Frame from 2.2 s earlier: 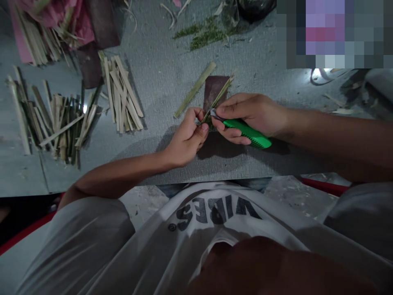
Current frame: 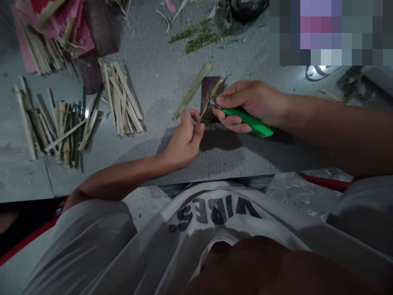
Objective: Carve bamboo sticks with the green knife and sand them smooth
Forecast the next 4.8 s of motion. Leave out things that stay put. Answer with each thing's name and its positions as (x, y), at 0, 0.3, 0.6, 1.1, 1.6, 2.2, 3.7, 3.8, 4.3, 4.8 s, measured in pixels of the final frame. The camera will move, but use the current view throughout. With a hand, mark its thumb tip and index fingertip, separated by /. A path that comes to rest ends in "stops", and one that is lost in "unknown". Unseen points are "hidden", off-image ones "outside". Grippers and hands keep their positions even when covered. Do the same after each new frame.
green utility knife: (244, 119) (242, 105) (236, 116) (233, 125) (237, 123) (236, 118) (243, 126) (246, 126) (242, 129) (240, 131)
thin green bamboo stick: hidden (207, 99) (210, 100) (208, 102) (208, 107) (190, 108) hidden (214, 99) (213, 100) (214, 104)
right hand: (211, 102)/(221, 115) (214, 85)/(225, 102) (205, 91)/(215, 110) (203, 107)/(216, 114) (205, 108)/(219, 116) (221, 90)/(216, 113) (207, 119)/(218, 127) (208, 118)/(217, 126) (201, 118)/(221, 127) (204, 124)/(221, 132)

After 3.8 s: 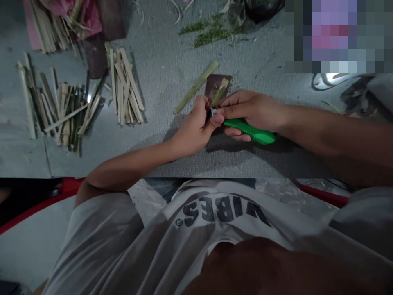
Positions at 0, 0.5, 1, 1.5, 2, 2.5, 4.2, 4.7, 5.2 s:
green utility knife: (245, 128) (241, 130) (238, 131) (236, 133) (234, 132) (232, 131) (236, 132) stops
left hand: (222, 116)/(209, 112) (221, 117)/(209, 113) (225, 123)/(214, 117) (224, 124)/(214, 118) (223, 122)/(212, 117) (222, 120)/(213, 117) (222, 122)/(212, 116) (226, 122)/(212, 117) unknown
right hand: (209, 116)/(217, 125) (202, 115)/(221, 126) (203, 121)/(220, 131) (207, 119)/(222, 134) (205, 119)/(220, 133) (205, 115)/(222, 132) (202, 116)/(221, 132) (205, 120)/(219, 132) (204, 115)/(222, 131)

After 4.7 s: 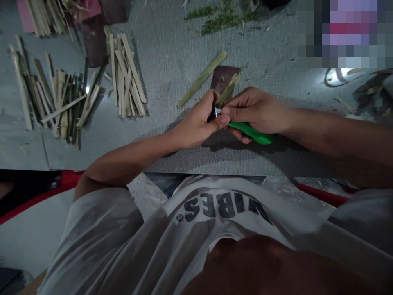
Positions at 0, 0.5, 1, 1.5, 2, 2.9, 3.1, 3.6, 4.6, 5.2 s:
right hand: (212, 114)/(224, 128) (212, 108)/(228, 127) (207, 105)/(228, 126) (206, 104)/(228, 125) (207, 107)/(224, 125) (207, 105)/(226, 126) (206, 109)/(225, 127) (208, 106)/(228, 127) (205, 106)/(228, 125) (208, 113)/(230, 128)

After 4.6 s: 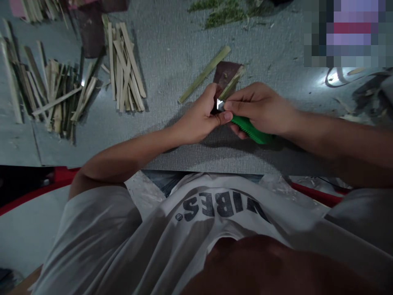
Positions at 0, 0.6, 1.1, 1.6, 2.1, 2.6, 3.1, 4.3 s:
green utility knife: (242, 123) (245, 125) (257, 102) (249, 112) (247, 125) (242, 124) (247, 127) (243, 125)
left hand: (235, 113)/(224, 103) (237, 118)/(223, 102) (236, 118)/(225, 104) (239, 114)/(222, 102) (236, 116)/(226, 106) (228, 116)/(221, 105) (231, 115)/(220, 109) (230, 115)/(219, 110)
right hand: (208, 102)/(230, 123) (211, 109)/(232, 126) (228, 72)/(251, 90) (216, 80)/(222, 108) (216, 114)/(232, 128) (214, 101)/(231, 123) (210, 112)/(232, 126) (212, 100)/(230, 122)

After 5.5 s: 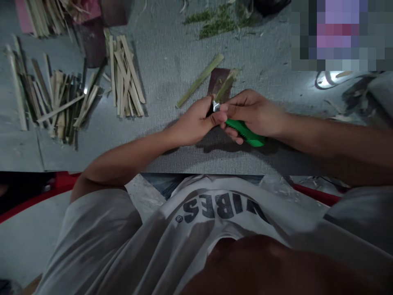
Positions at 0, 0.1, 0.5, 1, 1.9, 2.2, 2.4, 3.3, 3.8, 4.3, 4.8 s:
left hand: (228, 118)/(216, 117) (230, 118)/(215, 118) (229, 120)/(215, 120) (232, 120)/(217, 120) (241, 140)/(213, 126) (243, 134)/(211, 126) (245, 137)/(210, 126) (242, 143)/(208, 126) (242, 136)/(217, 131) (243, 137)/(213, 130) (242, 135)/(216, 129)
right hand: (212, 109)/(223, 126) (210, 108)/(221, 126) (206, 108)/(221, 130) (208, 107)/(222, 127) (207, 119)/(223, 135) (208, 113)/(222, 131) (210, 118)/(223, 134) (208, 121)/(224, 135) (209, 115)/(223, 133) (210, 120)/(224, 133) (209, 115)/(224, 132)

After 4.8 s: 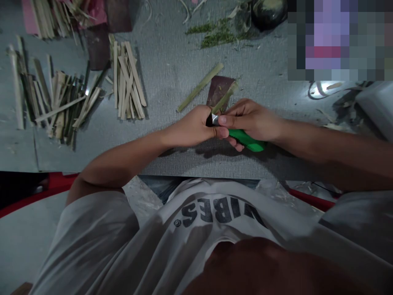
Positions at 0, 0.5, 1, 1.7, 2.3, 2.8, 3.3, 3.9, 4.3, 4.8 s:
green utility knife: (239, 135) (240, 135) (253, 97) (255, 100) (243, 114) (235, 125) (235, 128) stops
thin green bamboo stick: (223, 99) (223, 98) (204, 91) (230, 96) (220, 83) (223, 89) (226, 95) stops
left hand: (241, 140)/(215, 134) (241, 137)/(219, 133) (219, 114)/(211, 97) (231, 107)/(210, 108) (221, 102)/(204, 102) (232, 127)/(205, 112) (224, 132)/(210, 115) (223, 132)/(210, 116) (223, 136)/(211, 116) (225, 132)/(208, 115)
right hand: (210, 120)/(223, 136) (211, 119)/(226, 136) (252, 45)/(241, 90) (233, 72)/(239, 88) (227, 87)/(226, 110) (211, 119)/(222, 129) (205, 121)/(224, 131) (205, 122)/(225, 134) (207, 124)/(221, 135) (205, 123)/(222, 136)

